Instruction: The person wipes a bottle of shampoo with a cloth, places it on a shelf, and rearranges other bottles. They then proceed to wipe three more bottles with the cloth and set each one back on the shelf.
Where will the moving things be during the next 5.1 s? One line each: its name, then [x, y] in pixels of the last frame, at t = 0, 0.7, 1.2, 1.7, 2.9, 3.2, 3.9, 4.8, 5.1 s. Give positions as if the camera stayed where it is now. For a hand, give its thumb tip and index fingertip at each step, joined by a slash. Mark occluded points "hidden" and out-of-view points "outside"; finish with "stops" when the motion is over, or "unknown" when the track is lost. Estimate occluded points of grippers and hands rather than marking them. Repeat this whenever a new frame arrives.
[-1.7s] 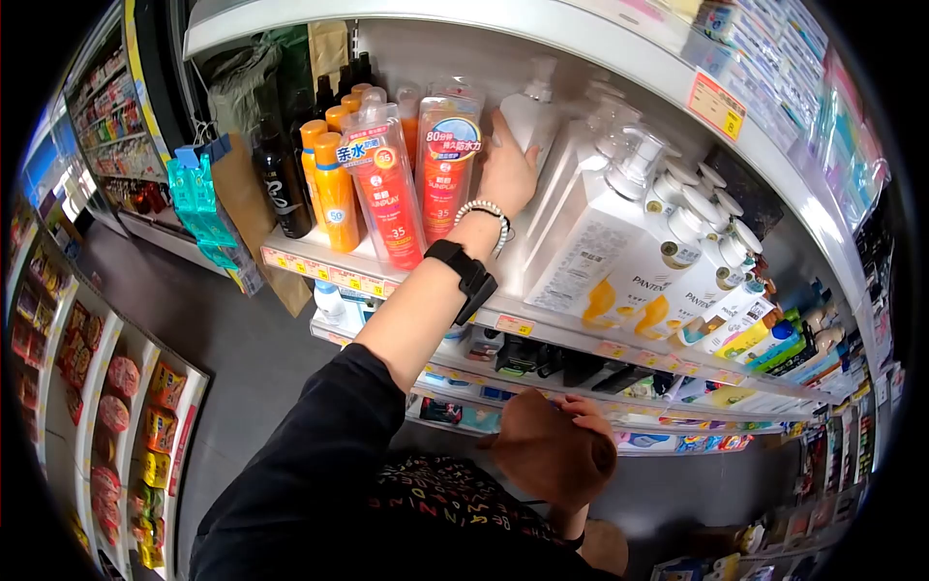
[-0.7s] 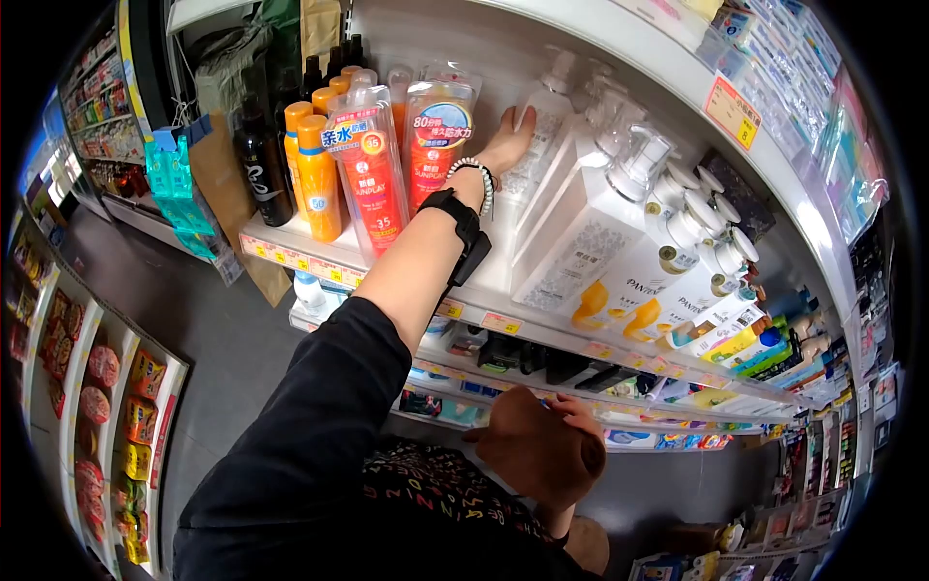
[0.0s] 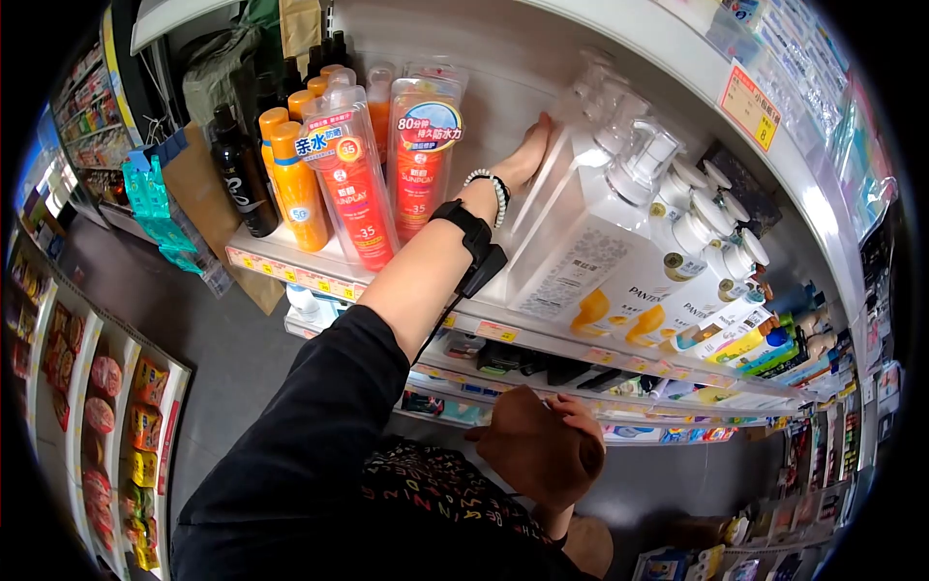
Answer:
white pump bottle: [563, 128] [566, 125] [565, 121] [567, 119] [575, 105] hidden hidden hidden hidden
brown cloth: [539, 446] [534, 439] [529, 435] [527, 430] [552, 440] [567, 445] [580, 456] [589, 464] [589, 467]
left hand: [549, 106]/[552, 122] [542, 114]/[546, 128] [541, 115]/[533, 127] [548, 117]/[534, 127] [559, 65]/[566, 83] [561, 81]/[562, 88] [549, 82]/[555, 91] [559, 55]/[555, 61] [561, 56]/[556, 60]
right hand: [557, 424]/[563, 413] [551, 417]/[555, 404] [545, 412]/[551, 400] [546, 406]/[546, 395] [570, 417]/[572, 405] [587, 426]/[589, 413] [594, 441]/[598, 427] [611, 448]/[610, 435] [607, 451]/[609, 438]

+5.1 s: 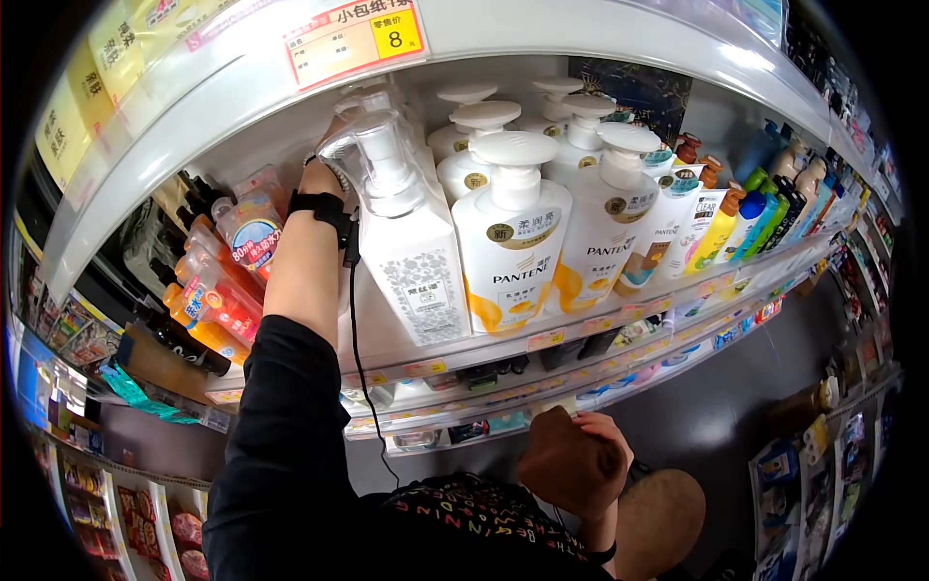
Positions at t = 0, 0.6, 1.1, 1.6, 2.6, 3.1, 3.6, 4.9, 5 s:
white pump bottle: hidden [348, 140] [335, 168] [325, 222] [270, 504] [246, 532] [268, 540] [294, 534] [288, 530]
brown cloth: [570, 462] [563, 464] [550, 470] [517, 482] [344, 465] [238, 509] [231, 462] [248, 479] [248, 475]
left hand: [358, 80]/[365, 83] [335, 104]/[311, 108] [358, 149]/[303, 150] [328, 192]/[278, 195] [275, 528]/[227, 478] [266, 540]/[223, 508] [243, 560]/[252, 517] [282, 551]/[272, 494] [277, 541]/[268, 493]
right hand: [585, 438]/[584, 423] [578, 438]/[574, 426] [553, 448]/[559, 428] [518, 457]/[518, 439] [333, 447]/[337, 423] [255, 541]/[231, 506] [241, 466]/[220, 438] [301, 526]/[236, 468] [291, 528]/[234, 468]

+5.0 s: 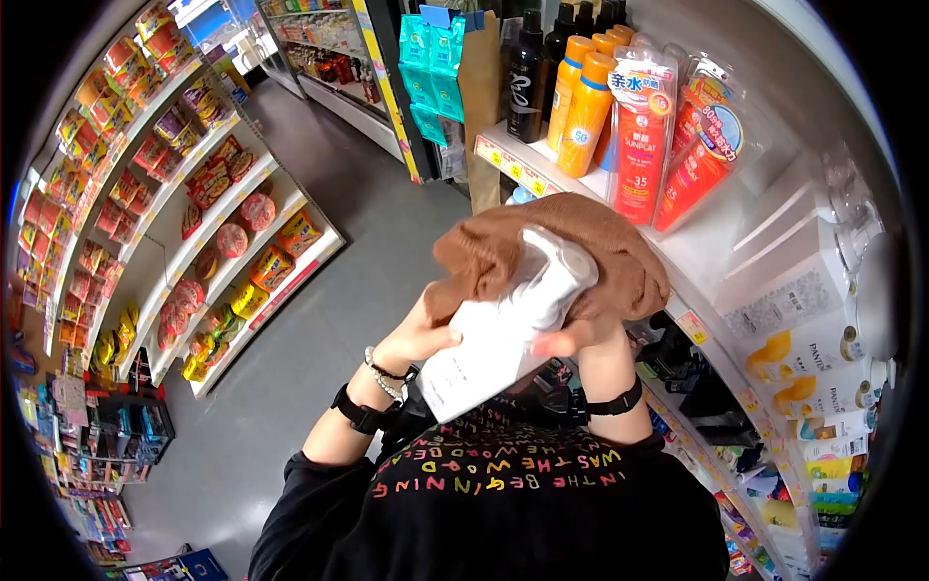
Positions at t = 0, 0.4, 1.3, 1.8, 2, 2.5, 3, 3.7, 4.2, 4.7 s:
white pump bottle: [496, 334] [510, 298] [464, 402] [462, 269] [485, 269] [628, 281] [634, 285] [376, 222] [372, 220] [390, 227]
brown cloth: [552, 254] [603, 247] [579, 319] [652, 375] [587, 372] [621, 404] [639, 446] [690, 258] [693, 264] [688, 251]
red sunscreen tube pack with round blue sticker: [701, 163] [701, 163] [701, 163] [701, 163] [701, 163] [701, 163] [701, 163] [701, 163] [729, 168] [708, 143]
left hand: [463, 331]/[484, 275] [501, 379]/[503, 270] [507, 393]/[515, 299] [483, 333]/[462, 259] [506, 350]/[481, 250] [598, 368]/[590, 240] [605, 330]/[638, 243] [350, 254]/[396, 186] [347, 250]/[385, 191] [363, 260]/[400, 199]
right hand: [536, 345]/[527, 230] [536, 315]/[550, 206] [640, 313]/[633, 250] [648, 329]/[631, 296] [567, 324]/[555, 268] [608, 371]/[622, 322] [652, 388]/[676, 355] [723, 218]/[739, 205] [717, 218]/[733, 207] [706, 208]/[716, 192]

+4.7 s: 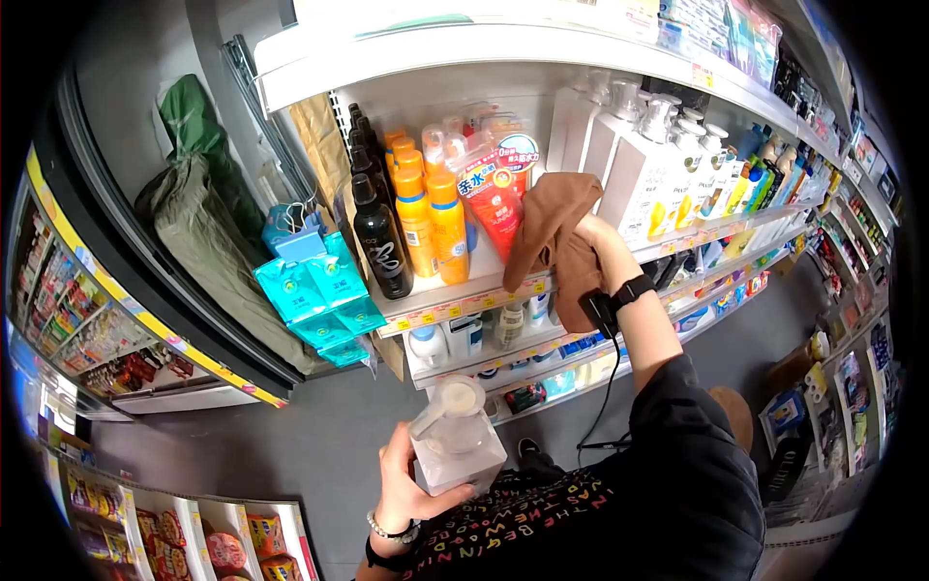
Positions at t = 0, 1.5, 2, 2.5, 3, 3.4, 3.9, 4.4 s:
white pump bottle: [457, 443] [584, 156] [537, 127] [542, 130] [527, 122] [527, 115] [523, 112] [539, 107]
brown cloth: [557, 235] [735, 312] [734, 318] [727, 315] [730, 303] [731, 316] stops
left hand: [473, 480]/[434, 421] [597, 132]/[561, 115] [555, 124]/[522, 109] [562, 146]/[519, 131] [542, 133]/[491, 117] [540, 124]/[497, 107] [520, 119]/[488, 94] [538, 113]/[514, 89]
right hand: [542, 201]/[534, 185] [729, 310]/[716, 278] [724, 323]/[722, 296] [722, 317]/[713, 287] [728, 292]/[713, 273] [726, 308]/[715, 284] [725, 316]/[716, 290] [720, 312]/[713, 281]

